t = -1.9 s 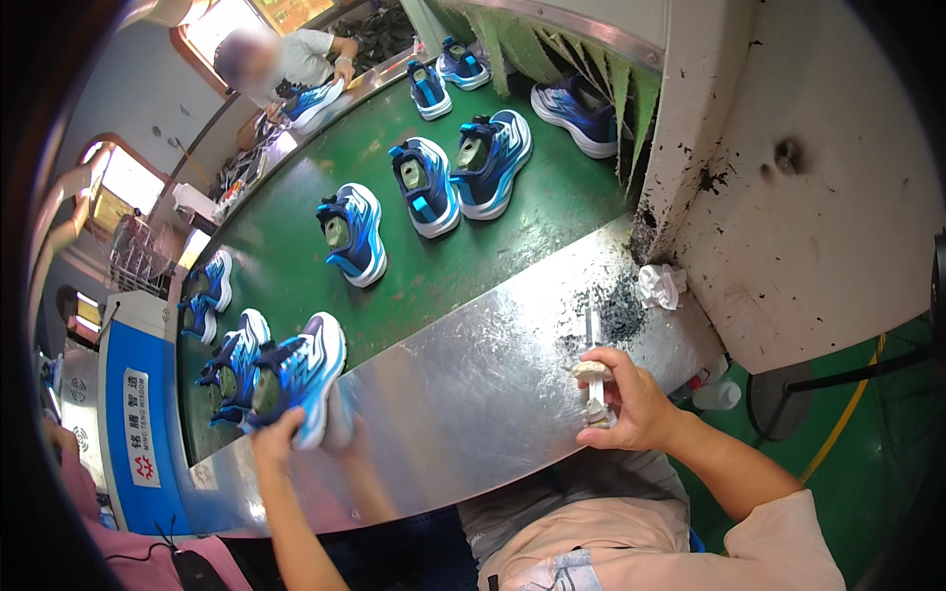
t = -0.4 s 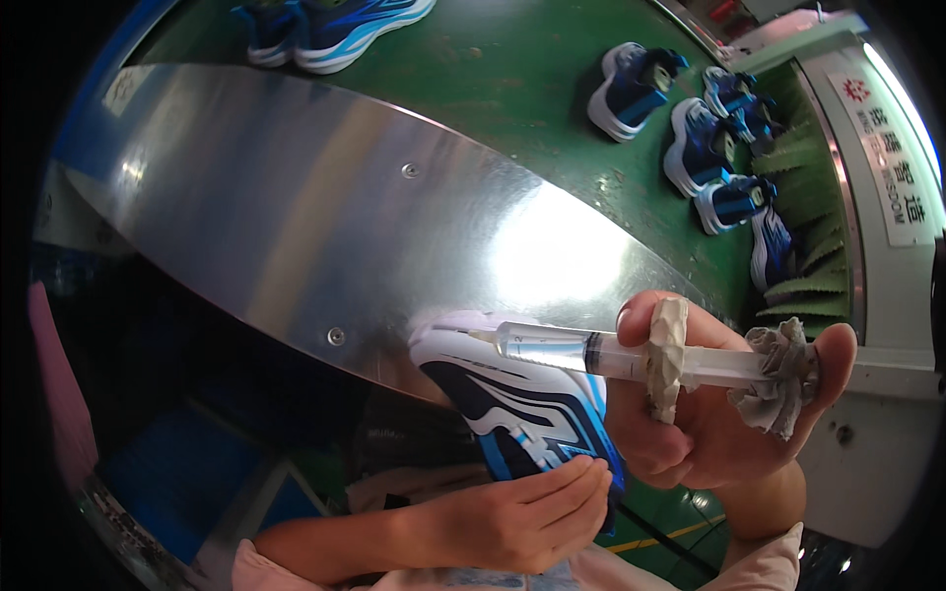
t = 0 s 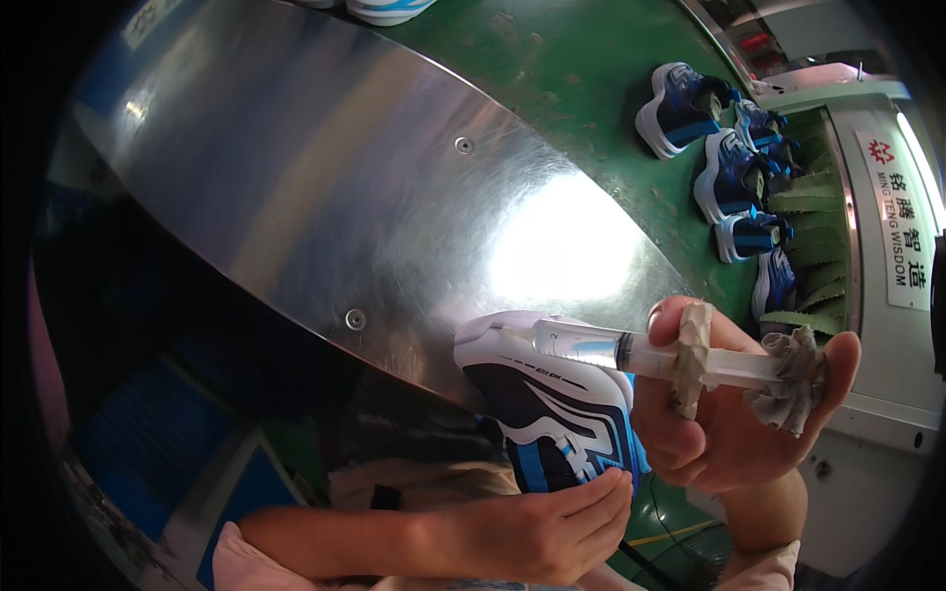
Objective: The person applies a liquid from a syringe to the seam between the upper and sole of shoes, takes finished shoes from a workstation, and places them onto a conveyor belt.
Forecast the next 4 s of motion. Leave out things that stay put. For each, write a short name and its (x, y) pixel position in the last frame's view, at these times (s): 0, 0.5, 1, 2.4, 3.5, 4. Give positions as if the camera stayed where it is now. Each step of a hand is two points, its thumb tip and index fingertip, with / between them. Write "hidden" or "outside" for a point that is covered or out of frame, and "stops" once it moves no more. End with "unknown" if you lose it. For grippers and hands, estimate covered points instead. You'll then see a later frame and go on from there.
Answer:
clear syringe with taped grips: (673, 362) (715, 413) (698, 468) (680, 482) (695, 481) (687, 508)
blue and white sneaker: (554, 406) (557, 404) (545, 410) (633, 437) (669, 439) (669, 456)
left hand: (599, 530)/(616, 509) (595, 528)/(615, 507) (586, 520)/(600, 511) (625, 505)/(624, 473) (676, 429)/(705, 382) (713, 407)/(704, 374)
right hand: (867, 320)/(652, 328) (882, 423)/(710, 378) (805, 506)/(686, 453) (740, 500)/(659, 471) (724, 513)/(667, 452) (704, 562)/(665, 479)

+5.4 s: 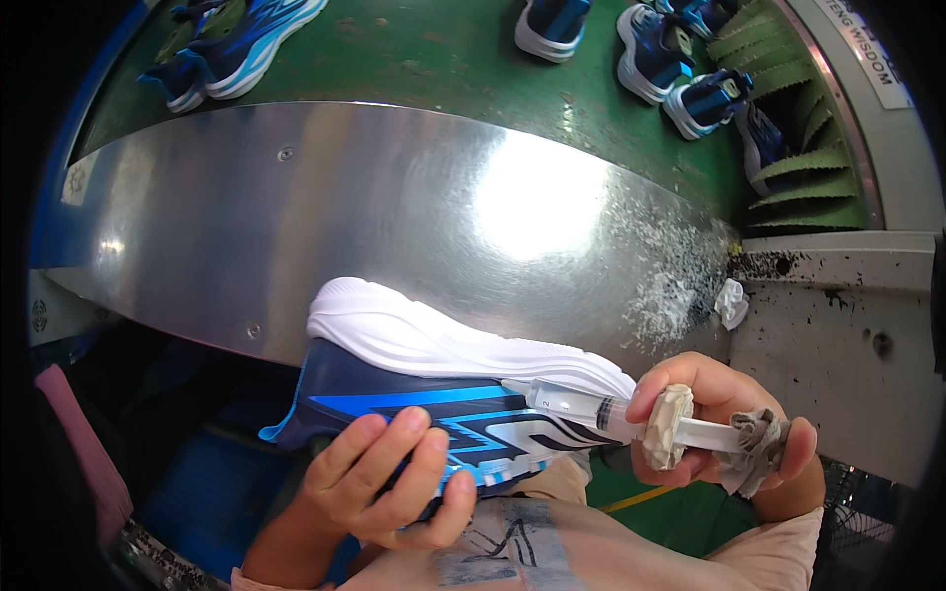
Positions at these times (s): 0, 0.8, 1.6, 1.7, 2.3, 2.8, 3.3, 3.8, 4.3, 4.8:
clear syringe with taped grips: (647, 423) (717, 452) (690, 460) (688, 460) (676, 435) (704, 349) (674, 349) (687, 350) (751, 350) (713, 371)
blue and white sneaker: (451, 399) (471, 396) (531, 352) (534, 349) (552, 284) outside (505, 0) stops
blue and white sneaker: (259, 41) (259, 41) (259, 41) (259, 41) (259, 41) (259, 41) (259, 41) (315, 62) (508, 248) (515, 366)
left hand: (457, 467)/(464, 476) (428, 456)/(422, 451) (457, 398)/(489, 345) (460, 393)/(492, 336) (528, 310)/(522, 159) outside outside (271, 80)/(257, 49) (411, 337)/(458, 152) (513, 454)/(547, 421)
right hand: (857, 426)/(609, 399) (821, 473)/(699, 437) (765, 523)/(684, 452) (761, 525)/(682, 450) (721, 539)/(666, 420) (681, 418)/(698, 334) (626, 404)/(678, 336) (645, 393)/(686, 328) (788, 370)/(750, 338) (696, 423)/(700, 358)

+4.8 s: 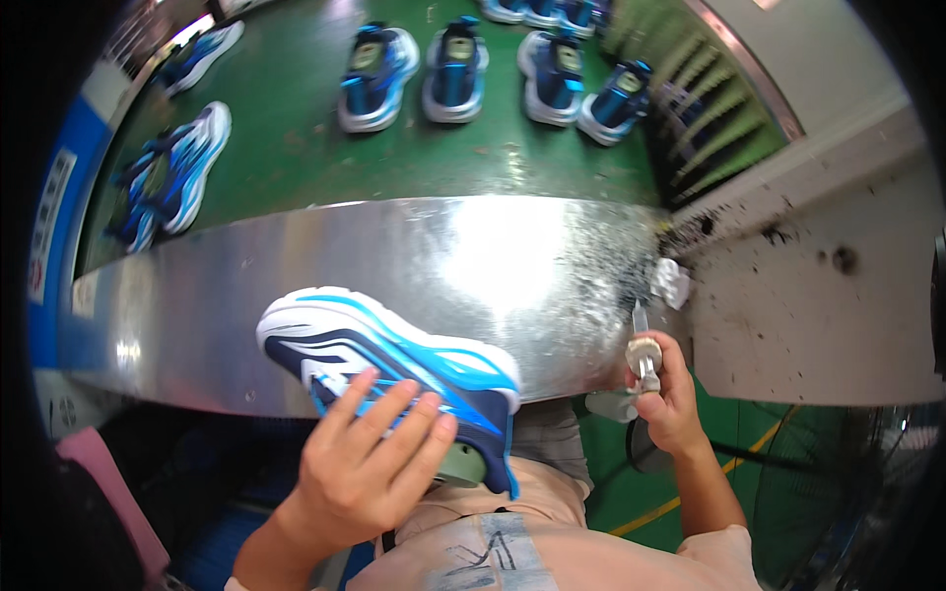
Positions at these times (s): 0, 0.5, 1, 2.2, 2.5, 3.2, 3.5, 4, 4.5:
clear syringe with taped grips: (643, 352) (379, 319) (281, 313) (487, 414) (544, 439) (597, 409) (601, 403) (623, 381) (632, 393)
blue and white sneaker: (396, 384) (378, 381) (388, 374) (376, 386) (386, 393) (433, 375) (456, 361) (521, 342) (535, 364)
left hand: (425, 456)/(436, 424) (436, 475)/(448, 450) (441, 489)/(453, 455) (427, 467)/(444, 454) (426, 462)/(437, 448) (418, 442)/(427, 407) (418, 418)/(433, 365) (470, 364)/(494, 285) (508, 325)/(482, 270)
right hand: (631, 407)/(633, 342) (640, 150)/(339, 290) (287, 143)/(273, 300) (644, 449)/(481, 398) (709, 449)/(529, 424) (716, 393)/(567, 404) (707, 403)/(564, 397) (702, 392)/(576, 369) (709, 432)/(590, 376)

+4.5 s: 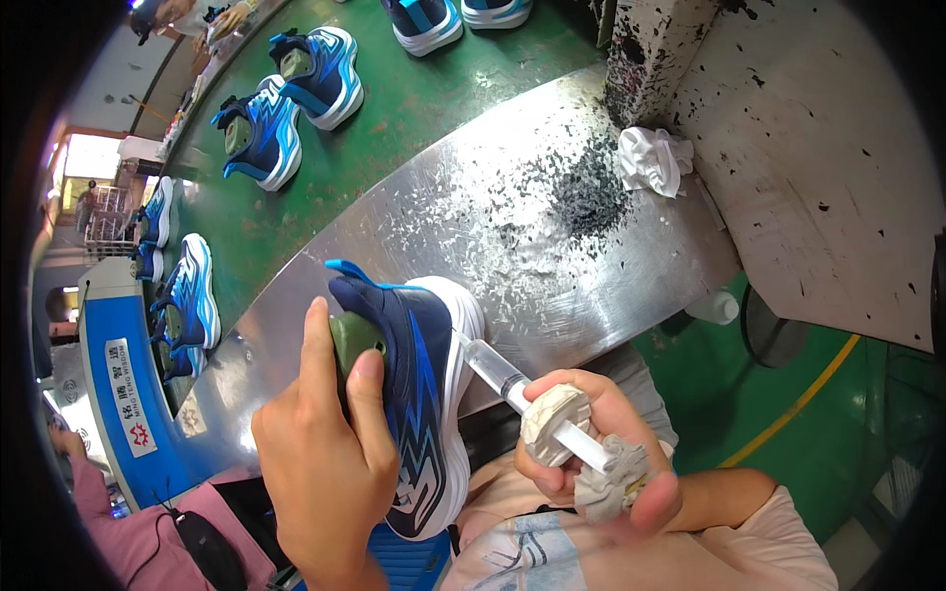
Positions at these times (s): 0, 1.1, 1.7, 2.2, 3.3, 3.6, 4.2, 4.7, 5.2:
clear syringe with taped grips: (547, 417) (290, 371) (307, 468) (497, 497) (522, 418) (519, 449) (562, 268) (584, 263) (576, 263)
blue and white sneaker: (411, 396) (360, 433) (406, 437) (382, 441) (361, 366) (339, 345) (206, 193) (252, 149) (252, 149)
blue and white sneaker: (188, 295) (188, 295) (188, 295) (188, 295) (188, 295) (188, 295) (188, 295) (188, 295) (230, 293)
left hand: (361, 363)/(323, 313) (338, 477)/(325, 482) (399, 493)/(371, 507) (373, 482)/(342, 500) (323, 420)/(276, 353) (306, 392)/(270, 309) (210, 220)/(184, 199) (208, 275)/(172, 278) (224, 346)/(207, 327)
right hand: (691, 492)/(515, 380) (240, 243)/(290, 370) (178, 513)/(363, 444) outside/(502, 462) (641, 581)/(519, 402) outside/(512, 437) (540, 375)/(555, 251) (554, 370)/(579, 253) (546, 351)/(566, 236)

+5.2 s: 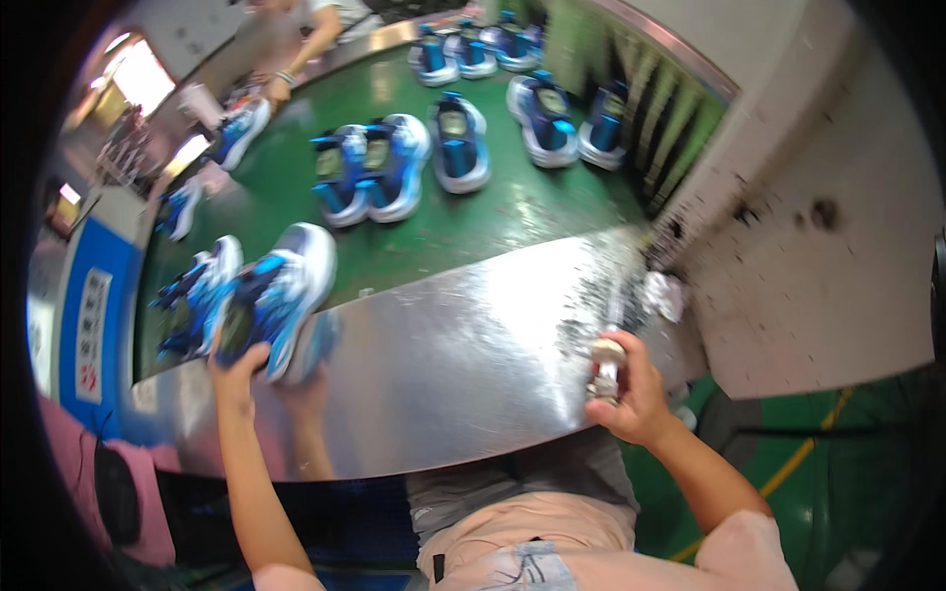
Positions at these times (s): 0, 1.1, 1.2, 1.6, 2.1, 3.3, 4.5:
clear syringe with taped grips: (608, 355) (572, 383) (452, 399) (298, 408) (273, 416) (458, 477) (576, 447)
blue and white sneaker: (278, 300) (398, 455) (394, 456) (408, 449) (396, 446) (394, 453) (420, 446)
left hand: (253, 347)/(236, 320) (433, 515)/(436, 500) (433, 515)/(438, 502) (453, 517)/(455, 503) (433, 515)/(433, 498) (430, 510)/(435, 499) (420, 494)/(404, 453)
right hand: (580, 410)/(601, 337) (733, 371)/(558, 374) (630, 300)/(413, 388) (275, 287)/(283, 399) (205, 317)/(275, 404) (517, 515)/(470, 462) (681, 420)/(554, 447)

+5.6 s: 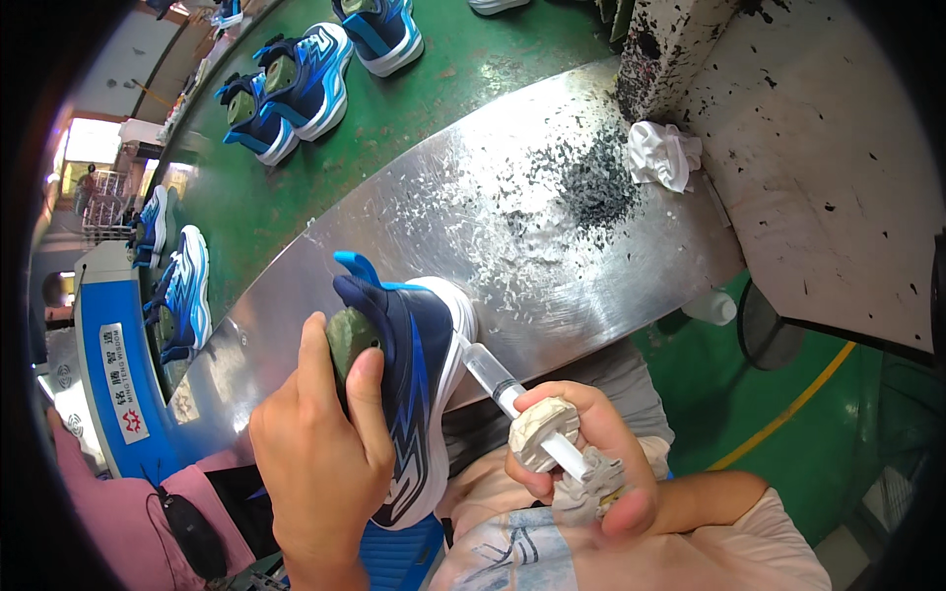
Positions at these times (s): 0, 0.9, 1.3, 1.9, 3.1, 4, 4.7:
clear syringe with taped grips: (538, 426) (349, 326) (267, 455) (447, 510) (512, 421) (433, 292) (386, 303)
blue and white sneaker: (402, 392) (322, 435) (349, 444) (376, 445) (362, 368) (300, 329) (295, 340)
left hand: (366, 357)/(325, 321) (337, 460)/(325, 443) (383, 493)/(363, 495) (390, 488)/(362, 500) (325, 423)/(284, 363) (268, 334)/(240, 309) (272, 332)/(244, 314)
right hand: (662, 523)/(512, 387) (375, 217)/(330, 325) (167, 454)/(313, 434) outside/(444, 484) (614, 578)/(505, 411) (400, 368)/(426, 229) (378, 378)/(377, 265)

